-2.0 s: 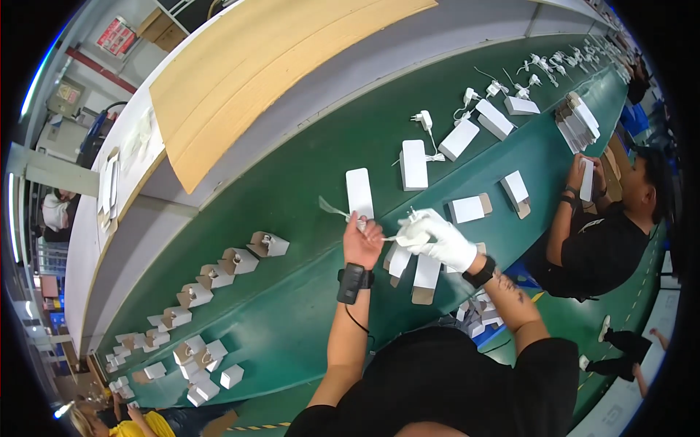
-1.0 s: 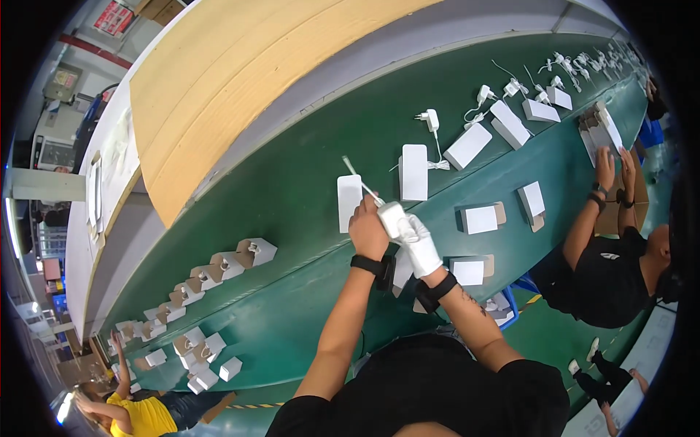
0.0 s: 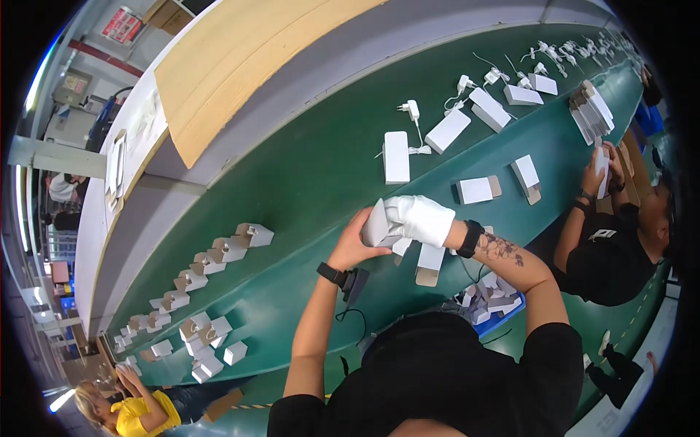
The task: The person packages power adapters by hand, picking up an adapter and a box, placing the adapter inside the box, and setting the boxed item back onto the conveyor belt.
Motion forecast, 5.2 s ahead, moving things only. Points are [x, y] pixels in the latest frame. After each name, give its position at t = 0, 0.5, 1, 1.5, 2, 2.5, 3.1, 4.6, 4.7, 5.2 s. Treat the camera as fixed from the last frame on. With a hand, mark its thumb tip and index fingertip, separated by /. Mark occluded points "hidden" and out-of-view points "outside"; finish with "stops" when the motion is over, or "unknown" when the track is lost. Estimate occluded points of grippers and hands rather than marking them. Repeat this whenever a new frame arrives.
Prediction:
small white cardboard box: [377, 226] [305, 211] [217, 246] stops
small white cardboard box: [396, 157] [396, 157] [396, 157] [396, 157] [396, 157] [373, 197] [378, 201] [254, 216] stops
small white cardboard box: [447, 130] [447, 130] [447, 130] [447, 130] [447, 130] [447, 130] [447, 130] [447, 130] [447, 130] [379, 184]
white power adapter with cable: [394, 222] [304, 209] [279, 213] stops
white power adapter with cable: [411, 109] [405, 111] [412, 110] [424, 221] [390, 222] [405, 193] [391, 201] [255, 213] stops
white power adapter with cable: [464, 83] [464, 83] [464, 83] [464, 83] [464, 83] [464, 83] [464, 83] [385, 228] [387, 224] [422, 188]
left hand: [386, 247]/[381, 205] [323, 223]/[306, 202] [372, 223]/[377, 209] [393, 196]/[413, 195] [366, 190]/[385, 183] [383, 224]/[381, 183] [390, 226]/[381, 192] [384, 198]/[418, 211] [381, 196]/[413, 204] [388, 199]/[379, 168]
right hand: [392, 234]/[387, 221] [408, 118]/[415, 112] [408, 119]/[410, 110] [420, 229]/[423, 211] [389, 227]/[385, 211] [431, 203]/[409, 193] [392, 198]/[395, 190] [398, 240]/[399, 220] [399, 233]/[400, 215] [450, 195]/[430, 187]

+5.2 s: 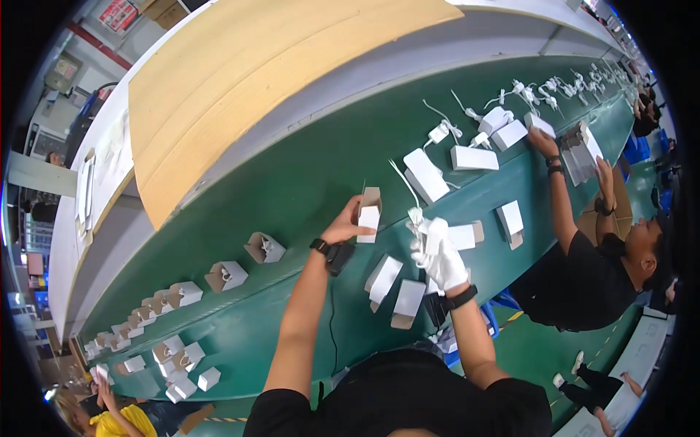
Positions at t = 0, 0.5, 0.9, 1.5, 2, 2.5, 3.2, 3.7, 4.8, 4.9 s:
small white cardboard box: [369, 215] [371, 241] [347, 227] [288, 229] stops
small white cardboard box: [425, 175] [425, 175] [425, 175] [425, 175] [425, 175] [425, 175] [369, 201] [396, 255] [409, 258] [404, 261]
white power adapter with cable: [421, 227] [394, 238] [347, 223] [288, 226] stops
white power adapter with cable: [439, 133] [439, 133] [439, 133] [434, 131] [411, 252] [409, 241] [434, 232] [410, 248] hidden hidden
left hand: [376, 230]/[369, 199] [376, 266]/[374, 225] [363, 247]/[347, 212] [321, 263]/[284, 243] [383, 224]/[405, 216] [390, 206]/[387, 206] [363, 231]/[364, 198] [381, 273]/[386, 230] [378, 261]/[382, 234] [378, 265]/[379, 237]
right hand: [439, 231]/[420, 222] [394, 247]/[393, 232] [396, 197]/[396, 194] [429, 129]/[429, 126] [409, 247]/[417, 227] [399, 255]/[408, 232] [441, 249]/[423, 237] [396, 255]/[393, 245] [365, 271]/[377, 255] [368, 270]/[377, 253]

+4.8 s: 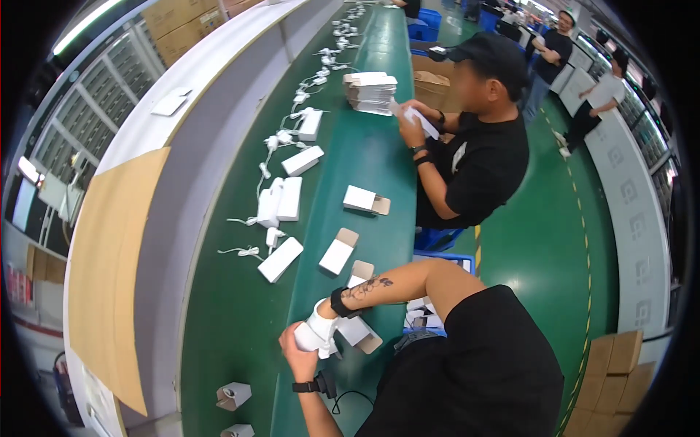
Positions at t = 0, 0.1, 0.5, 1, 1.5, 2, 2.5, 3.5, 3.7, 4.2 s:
small white cardboard box: [303, 338] [305, 341] [273, 356] [229, 415] stops
small white cardboard box: [280, 259] [280, 259] [280, 259] [280, 259] [280, 259] [280, 259] [285, 307] [299, 334] [257, 358] [252, 395]
white power adapter with cable: hidden hidden [272, 351] [226, 414] stops
white power adapter with cable: [272, 236] [272, 236] [272, 236] [266, 262] [260, 253] [315, 318] [322, 301] [303, 328] [257, 356] [250, 393]
white power adapter with cable: hidden hidden [260, 221] [260, 221] [260, 221] [260, 221] [260, 221] [260, 221] [260, 221] [267, 235]
left hand: [316, 340]/[295, 325] [319, 342]/[297, 328] [300, 348]/[271, 344] [266, 380]/[233, 395] [290, 385]/[273, 381] [295, 320]/[292, 304] [301, 314]/[279, 295] [320, 340]/[294, 325] [281, 354]/[253, 351] [281, 384]/[243, 404]
right hand: [313, 357]/[311, 339] [315, 354]/[309, 337] [315, 335]/[307, 326] [268, 258]/[272, 250] [265, 256]/[264, 245] [326, 325]/[317, 312] [330, 303]/[323, 295] [316, 334]/[313, 327] [280, 257]/[274, 252] [280, 235]/[278, 232]

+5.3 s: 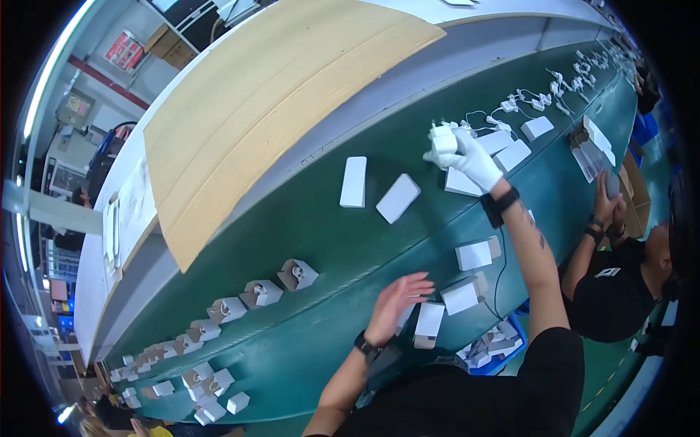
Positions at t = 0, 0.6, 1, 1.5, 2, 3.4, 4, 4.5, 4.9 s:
small white cardboard box: [398, 198] [398, 198] [398, 198] [359, 268] [351, 310] [280, 288] stops
small white cardboard box: [353, 181] [353, 181] [353, 181] [353, 181] [353, 181] [353, 181] [353, 181] [329, 235] [365, 275]
white power adapter with cable: [442, 139] [436, 304] [427, 282] [421, 284] [371, 293] [278, 285] stops
white power adapter with cable: [468, 132] [468, 132] [468, 132] [468, 132] [468, 132] [388, 307] [357, 263] [381, 250] [376, 279]
left hand: [403, 280]/[417, 271] [395, 238]/[409, 230] [368, 257]/[351, 253] [366, 274]/[357, 243] [381, 311]/[374, 271] [365, 259]/[384, 248] [356, 241]/[369, 232] [336, 251]/[325, 229] [371, 297]/[371, 260]
right hand: [441, 164]/[435, 142] [437, 300]/[439, 282] [431, 275]/[430, 267] [442, 279]/[427, 258] [384, 288]/[378, 276] [391, 301]/[387, 280] [372, 276]/[369, 272] [409, 268]/[399, 257] [382, 284]/[376, 263]

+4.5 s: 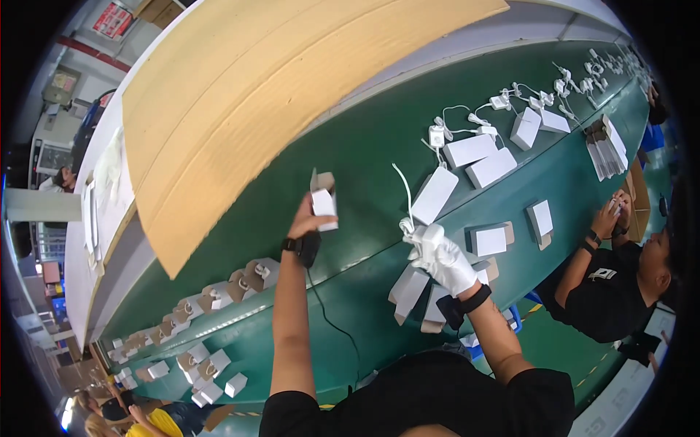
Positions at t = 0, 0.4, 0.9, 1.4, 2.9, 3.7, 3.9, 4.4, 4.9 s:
small white cardboard box: [324, 202] [376, 261] [383, 274] [305, 252] [241, 282] stops
small white cardboard box: [433, 194] [433, 194] [433, 194] [433, 194] [433, 194] [392, 285] [403, 300] [352, 258] [290, 219]
white power adapter with cable: [424, 237] [407, 266] [353, 260] [305, 254] [241, 313] [241, 313] [241, 313] [241, 313] hidden
white power adapter with cable: [436, 135] [436, 135] [436, 135] [436, 135] [441, 292] [439, 320] [435, 306] [352, 256] [291, 217]
white power adapter with cable: [487, 131] [487, 131] [487, 131] [487, 131] [487, 131] [487, 131] [487, 131] [487, 131] [441, 138]
left hand: [331, 220]/[318, 194] [375, 281]/[377, 235] [387, 282]/[380, 239] [328, 246]/[305, 226] [404, 222]/[406, 200] [377, 279]/[385, 231] [386, 289]/[395, 240] [368, 255]/[354, 223] [296, 228]/[268, 212]
right hand: [428, 250]/[413, 235] [393, 268]/[386, 241] [396, 261]/[395, 254] [398, 169]/[406, 166] [418, 263]/[414, 248] [436, 260]/[412, 258] [407, 276]/[408, 259] [410, 189]/[413, 183] [414, 141]/[424, 145]

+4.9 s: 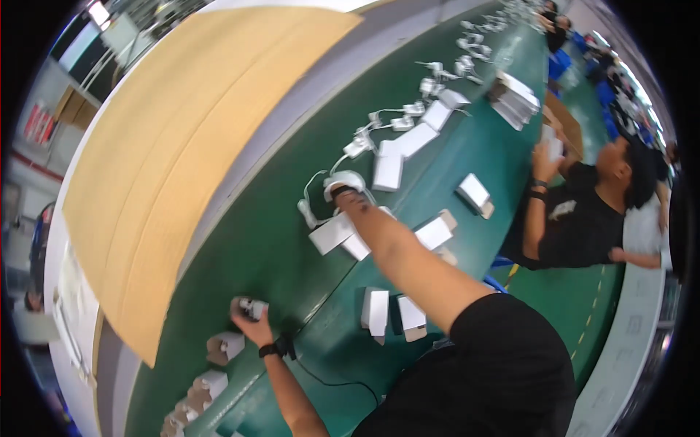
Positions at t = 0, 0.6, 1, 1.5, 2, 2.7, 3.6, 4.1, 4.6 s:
small white cardboard box: [250, 310] [239, 355] stops
small white cardboard box: [330, 234] [330, 234] [330, 234] [330, 234] [302, 261] [332, 320] [244, 314] [240, 354] [240, 354]
white power adapter with cable: [250, 308] [235, 353] stops
white power adapter with cable: [337, 181] [299, 205] [351, 252] [358, 304] [374, 284] [371, 319] [243, 313] [238, 353] [238, 353]
white power adapter with cable: [357, 146] [357, 146] [357, 146] [357, 146] [357, 146] [357, 146] [307, 189] [326, 229] [385, 299]
left hand: [260, 317]/[230, 315] [268, 343]/[237, 348] [319, 277]/[340, 259] [311, 286]/[334, 261] [307, 275]/[281, 253] [341, 314]/[324, 277] [273, 310]/[240, 304] [315, 296]/[341, 274] [316, 296]/[343, 271]
right hand: [317, 196]/[327, 193] [307, 197]/[309, 198] [364, 224]/[341, 223] [361, 286]/[349, 280] [389, 261]/[367, 275] [379, 273]/[360, 294] [301, 191]/[296, 182] [329, 234]/[321, 218] [387, 304]/[382, 286]

